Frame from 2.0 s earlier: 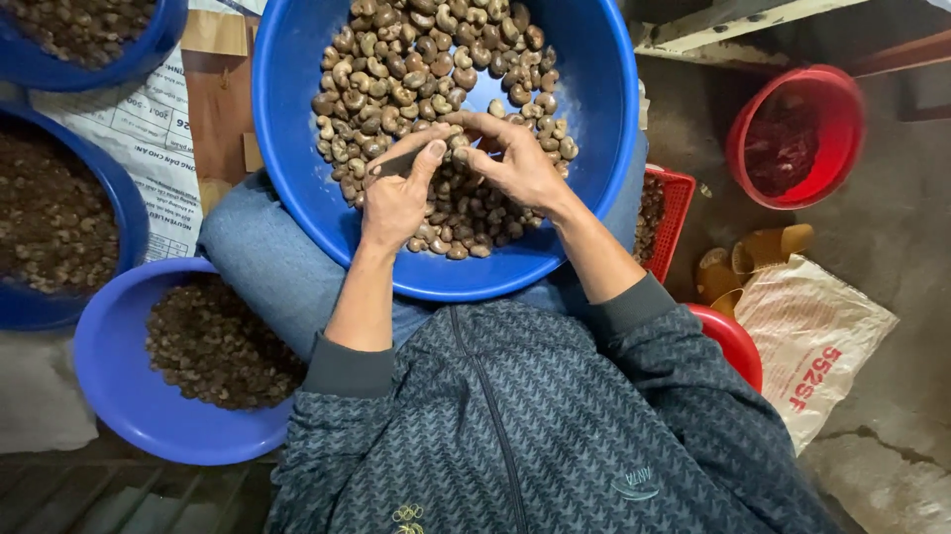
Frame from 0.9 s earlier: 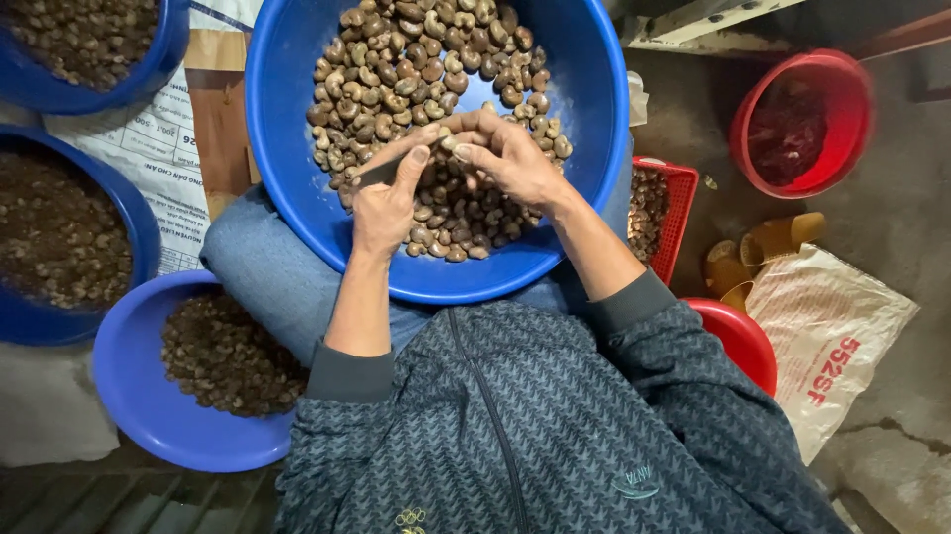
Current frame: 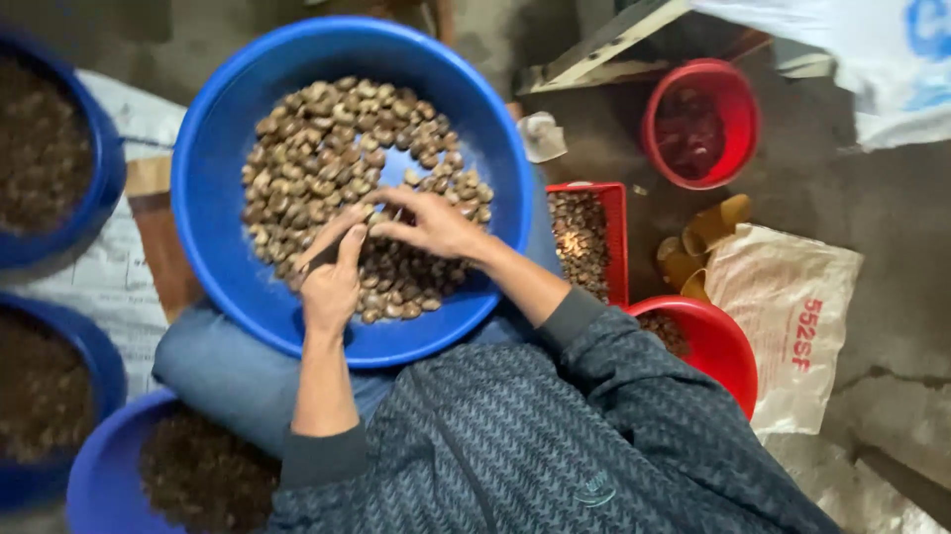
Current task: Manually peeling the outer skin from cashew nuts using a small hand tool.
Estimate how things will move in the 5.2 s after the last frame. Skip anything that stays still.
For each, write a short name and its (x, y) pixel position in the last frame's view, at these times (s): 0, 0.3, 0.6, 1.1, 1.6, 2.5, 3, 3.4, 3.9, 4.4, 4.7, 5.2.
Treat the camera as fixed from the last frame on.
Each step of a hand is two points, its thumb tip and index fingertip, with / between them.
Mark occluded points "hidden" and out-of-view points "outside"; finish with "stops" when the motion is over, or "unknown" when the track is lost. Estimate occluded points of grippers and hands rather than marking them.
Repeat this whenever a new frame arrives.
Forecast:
small dark peeling knife: (327, 254) (318, 259) (319, 257) (318, 262) (314, 258) (319, 259) (318, 258) (291, 258) (290, 252) (313, 250) (308, 252) (305, 254)
cashew nut: (374, 220) (369, 214) (373, 213) (375, 210) (375, 209) (374, 219) (376, 220) (491, 173) hidden hidden hidden hidden
left hand: (360, 229)/(360, 218) (357, 229)/(362, 218) (361, 229)/(363, 219) (359, 232)/(365, 221) (354, 229)/(359, 216) (359, 231)/(362, 220) (359, 229)/(360, 221) (318, 226)/(328, 220) (313, 223)/(322, 215) (338, 228)/(344, 220) (336, 226)/(342, 219) (336, 222)/(344, 211)
right hand: (375, 235)/(367, 201) (380, 223)/(369, 204) (383, 219)/(371, 210) (380, 221)/(371, 200) (381, 221)/(371, 203) (382, 225)/(364, 205) (382, 227)/(371, 213) (487, 178)/(493, 159) (566, 196)/(577, 179) (412, 176)/(402, 171) (390, 197)/(389, 177) (366, 220)/(353, 201)

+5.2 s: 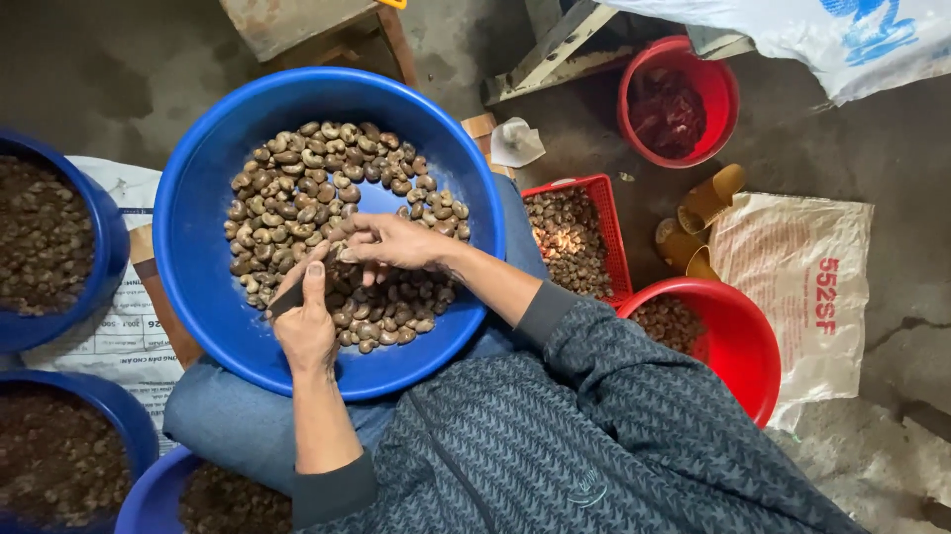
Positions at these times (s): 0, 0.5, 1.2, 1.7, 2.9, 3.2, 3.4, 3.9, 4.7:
cashew nut: (340, 252) (346, 253) (347, 252) (354, 246) (353, 255) (359, 259) (364, 257) (526, 167) hidden
left hand: (317, 262)/(324, 250) (319, 260)/(328, 252) (324, 263)/(330, 255) (316, 265)/(323, 256) (326, 263)/(334, 256) (338, 263)/(341, 258) (336, 265)/(342, 259) (318, 266)/(323, 256) (305, 267)/(306, 256)
right hand: (349, 254)/(336, 238) (353, 254)/(340, 242) (355, 254)/(342, 243) (364, 252)/(357, 235) (358, 259)/(355, 243) (367, 261)/(361, 243) (374, 266)/(364, 241) (517, 178)/(536, 151) (560, 194)/(573, 175)

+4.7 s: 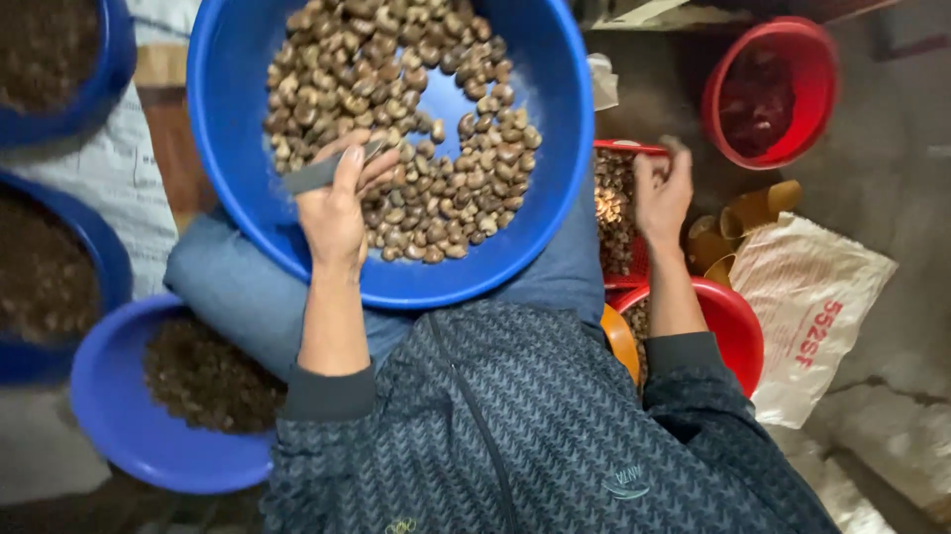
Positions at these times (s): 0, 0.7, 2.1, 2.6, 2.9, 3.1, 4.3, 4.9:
small dark peeling knife: (318, 174) (317, 173) (337, 179) (340, 179) (341, 179) (341, 179) (342, 181) (349, 184)
left hand: (358, 151)/(361, 139) (352, 154)/(356, 134) (382, 157)/(388, 144) (383, 157)/(389, 147) (379, 157)/(385, 147) (382, 157)/(390, 149) (390, 158)/(395, 147) (397, 163)/(399, 152)
right hand: (640, 160)/(660, 143) (426, 94)/(403, 64) (406, 160)/(403, 136) (402, 170)/(402, 134) (409, 172)/(404, 136) (412, 175)/(404, 139) (407, 174)/(408, 139) (406, 167)/(408, 131)

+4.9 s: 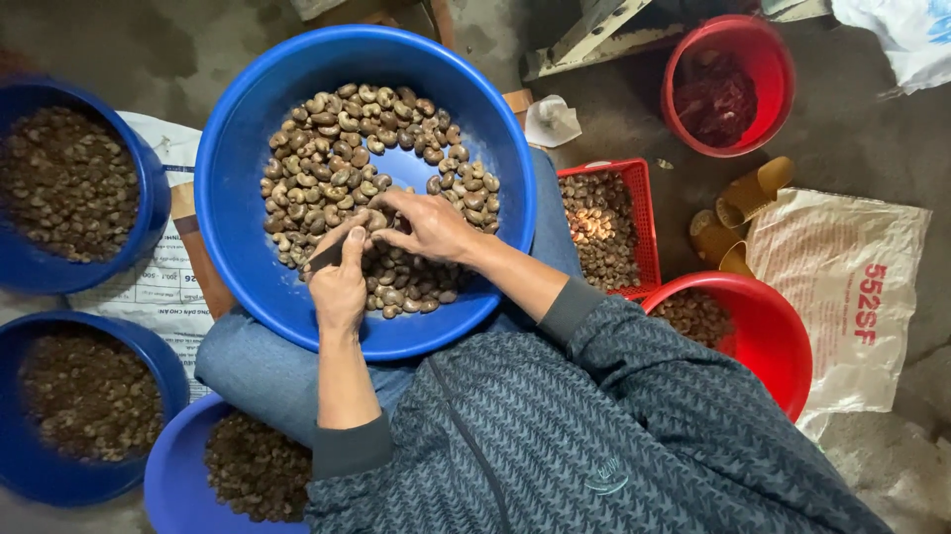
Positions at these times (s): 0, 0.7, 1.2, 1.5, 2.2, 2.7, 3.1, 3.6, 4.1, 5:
cashew nut: (374, 223) (378, 223) (378, 227) (377, 229) (382, 225) (379, 221) (404, 207) (611, 198) hidden hidden
left hand: (365, 228)/(367, 218) (366, 230)/(368, 222) (367, 230)/(370, 221) (371, 234)/(371, 225) (359, 233)/(365, 221) (365, 231)/(365, 220) (347, 227)/(354, 219) stops
right hand: (381, 229)/(376, 199) (383, 233)/(375, 200) (385, 237)/(375, 203) (386, 242)/(372, 213) (388, 224)/(381, 209) (384, 235)/(378, 205) (407, 226)/(401, 195) (604, 196)/(613, 188) (601, 167)/(610, 146) (388, 205)/(397, 195)

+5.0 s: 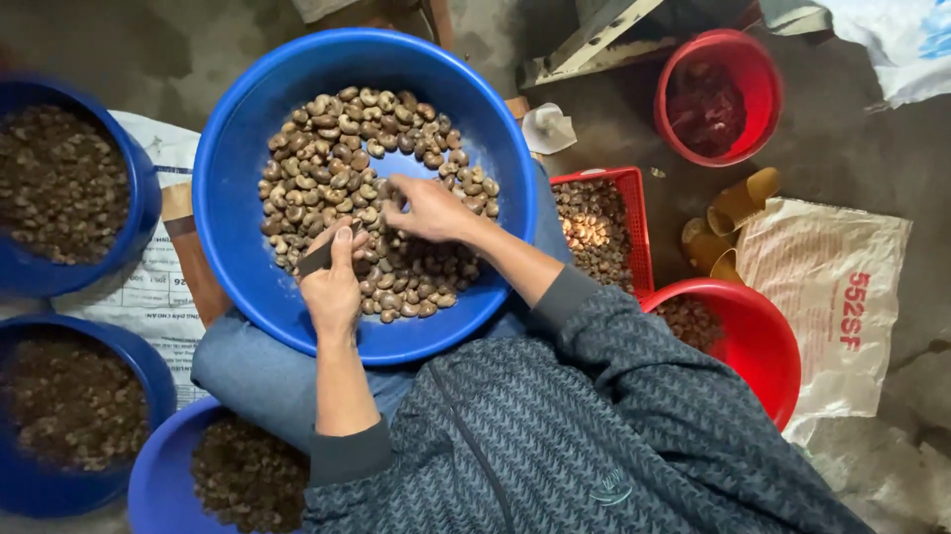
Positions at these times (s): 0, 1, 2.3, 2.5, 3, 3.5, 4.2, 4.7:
small dark peeling knife: (316, 258) (327, 266) (336, 267) (331, 265) (334, 262) (330, 268) (326, 259) (333, 263)
cashew nut: (388, 193) (378, 225) (381, 226) (379, 230) (381, 232) (472, 175) hidden hidden
left hand: (343, 230)/(350, 221) (364, 234)/(367, 223) (370, 236)/(368, 226) (368, 235)/(368, 227) (366, 236)/(368, 230) (358, 239)/(362, 232) (347, 233)/(355, 222) (351, 245)/(353, 230)
right hand: (386, 212)/(395, 202) (387, 234)/(372, 208) (381, 241)/(371, 207) (383, 234)/(374, 208) (384, 239)/(379, 216) (473, 190)/(472, 158) (596, 187)/(609, 170) (379, 165)/(358, 145)

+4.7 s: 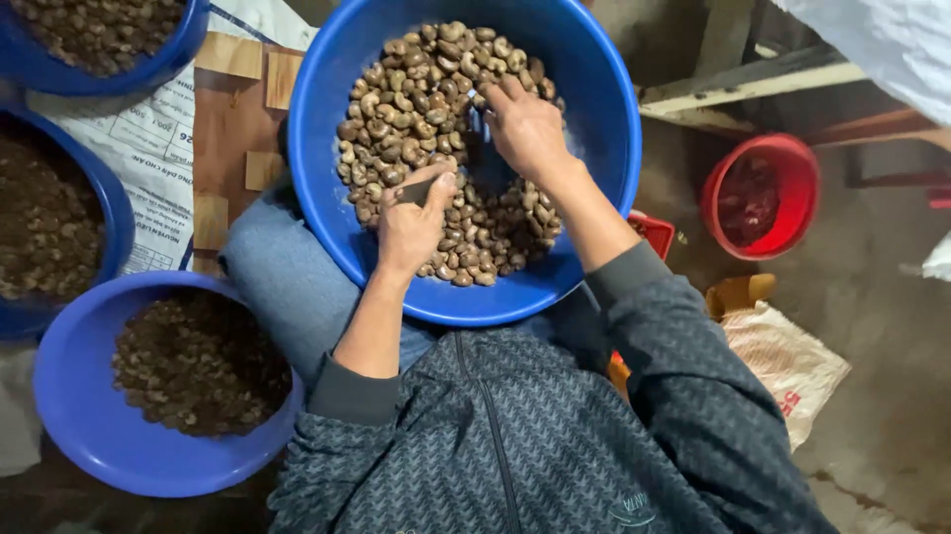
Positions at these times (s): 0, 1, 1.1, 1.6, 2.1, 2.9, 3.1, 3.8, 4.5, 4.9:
cashew nut: hidden (478, 172) (481, 173) (478, 175) (481, 175) (473, 183) (477, 179) (481, 183) (656, 200) (657, 259)
left hand: (447, 183)/(451, 168) (472, 182)/(476, 174) (470, 184)/(476, 174) (471, 183)/(477, 172) (475, 186)/(480, 175) (466, 183)/(474, 174) (469, 185)/(476, 174) (476, 191)/(483, 180) (451, 180)/(455, 175) (451, 174)/(457, 168)
right hand: (493, 117)/(486, 87) (485, 175)/(474, 160) (487, 180)/(477, 164) (488, 179)/(477, 169) (482, 187)/(481, 171) (476, 195)/(478, 180) (480, 188)/(478, 172) (483, 192)/(476, 162) (642, 213)/(664, 185) (647, 262)/(661, 246)

